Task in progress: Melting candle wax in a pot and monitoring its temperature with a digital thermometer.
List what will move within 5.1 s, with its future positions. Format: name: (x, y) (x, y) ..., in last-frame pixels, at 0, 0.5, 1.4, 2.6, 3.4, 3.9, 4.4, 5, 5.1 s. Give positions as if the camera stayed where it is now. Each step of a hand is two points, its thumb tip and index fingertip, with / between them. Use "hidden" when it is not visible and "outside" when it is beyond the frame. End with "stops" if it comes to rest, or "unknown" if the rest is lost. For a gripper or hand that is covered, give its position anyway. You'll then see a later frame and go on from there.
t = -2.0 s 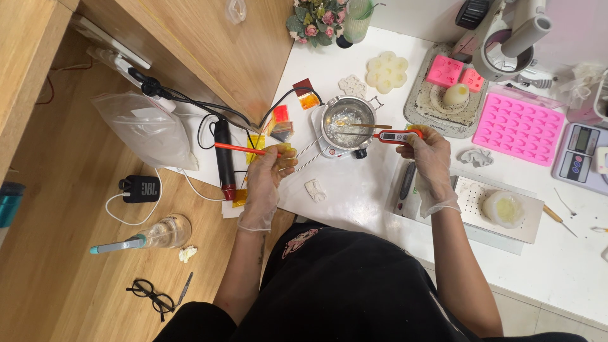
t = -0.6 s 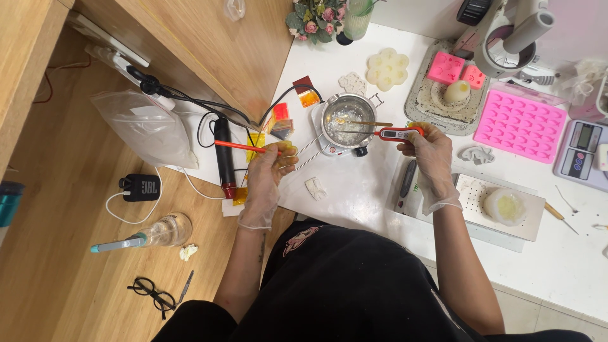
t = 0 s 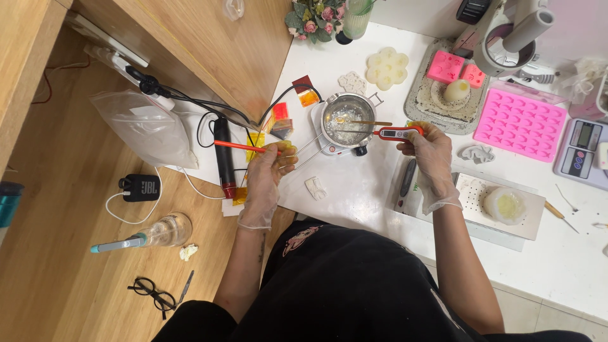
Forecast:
thin red probe cover: (243, 146) (243, 147) (242, 146) (244, 145) (247, 139) (283, 137) (313, 145) stops
crumpled white tissue: (315, 188) (315, 188) (315, 188) (315, 188) (315, 188) (315, 188) (315, 188) (323, 197) (325, 199)
left hand: (270, 146)/(283, 144) (270, 147)/(282, 145) (271, 146)/(282, 145) (271, 146)/(283, 145) (275, 142)/(286, 141) (286, 165)/(284, 168) (293, 170)/(291, 168) (326, 196)/(321, 180) (327, 200)/(318, 182)
right hand: (410, 135)/(410, 125) (410, 136)/(411, 126) (410, 136)/(410, 126) (410, 137)/(410, 127) (412, 138)/(412, 128) (413, 140)/(413, 129) (414, 141)/(416, 130) (416, 142)/(417, 125) (420, 143)/(422, 126)

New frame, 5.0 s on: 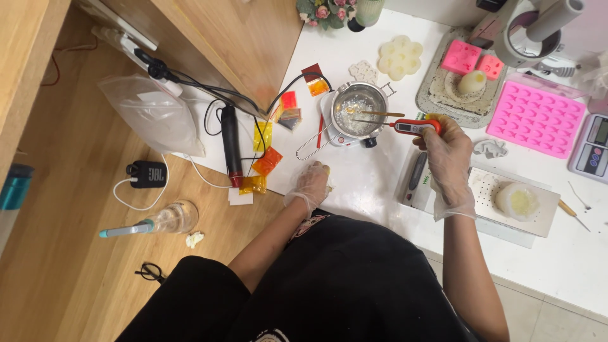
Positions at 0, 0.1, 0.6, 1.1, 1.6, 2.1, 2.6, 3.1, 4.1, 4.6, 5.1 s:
red digital probe thermometer: (406, 126) (411, 127) (415, 132) (422, 130) (413, 139) (409, 141) (395, 136) (425, 132) (483, 162) (460, 153) (407, 125)
thin red probe cover: (320, 131) (320, 131) (320, 131) (320, 131) (320, 131) (320, 131) (320, 131) (320, 131) (320, 131) (308, 133) (261, 136)
crumpled white tissue: (329, 188) (330, 191) (343, 171) (337, 122) (354, 104) (345, 104) (314, 105) (244, 105) (315, 169) stops
left hand: (331, 188)/(326, 171) (333, 192)/(323, 174) (346, 163)/(348, 160) (346, 143)/(338, 118) (364, 123)/(357, 104) (352, 106)/(345, 109) (315, 104)/(312, 112) (238, 108)/(245, 109) (330, 137)/(318, 136) (310, 136)/(307, 144) (279, 133)/(283, 129)
right hand: (426, 134)/(429, 117) (431, 136)/(434, 118) (439, 139)/(443, 125) (454, 140)/(454, 134) (439, 151)/(439, 144) (439, 152)/(438, 146) (425, 148)/(432, 130) (452, 150)/(460, 128) (512, 182)/(523, 168) (492, 174)/(500, 158) (442, 133)/(445, 120)

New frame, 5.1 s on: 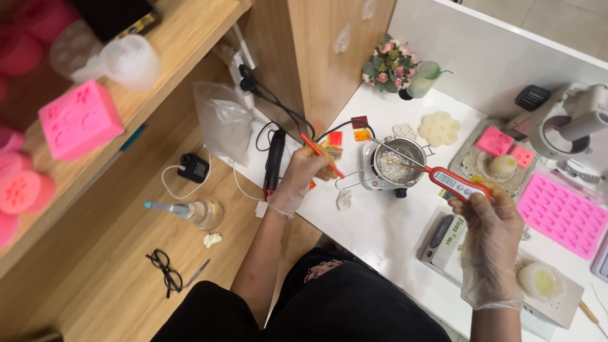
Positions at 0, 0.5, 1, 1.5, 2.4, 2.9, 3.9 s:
red digital probe thermometer: (447, 180) (430, 178) (440, 181) (439, 182) (440, 185) (446, 187) (405, 177)
thin red probe cover: (322, 155) (310, 153) (322, 147) (323, 146) (325, 142) (325, 143) (354, 153)
left hand: (328, 159)/(330, 157) (315, 144)/(320, 141) (321, 140)/(326, 135) (323, 141)/(328, 135) (328, 139)/(332, 137) (328, 141)/(330, 136) (378, 163)/(369, 153)
right hand: (479, 194)/(483, 183) (462, 187)/(460, 174) (474, 190)/(471, 178) (475, 192)/(471, 181) (475, 196)/(470, 182) (480, 195)/(476, 185) (433, 187)/(431, 176)

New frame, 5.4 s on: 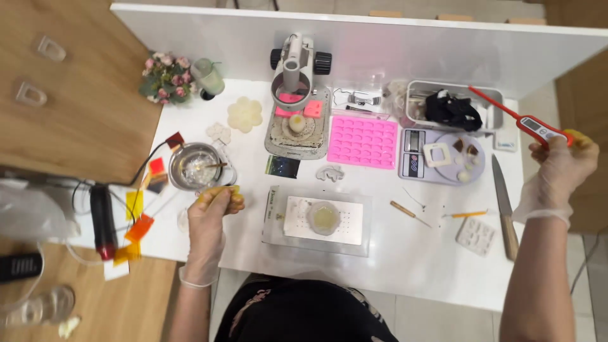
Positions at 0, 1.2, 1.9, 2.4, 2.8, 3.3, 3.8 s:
thin red probe cover: (493, 102) (421, 105) hidden hidden hidden hidden hidden
thin gold stirring spoon: (210, 166) (210, 166) (210, 166) (209, 165) (223, 160) (217, 164) (214, 162)
left hand: (226, 193)/(233, 188) (196, 221)/(203, 214) (204, 209)/(189, 181) (203, 203)/(200, 185) (192, 209)/(193, 189) stops
right hand: (560, 140)/(572, 133) (445, 141)/(439, 134) (269, 161)/(291, 149) (221, 172)/(221, 166) (236, 162)/(234, 159) (229, 159)/(226, 159) (223, 155)/(220, 159)

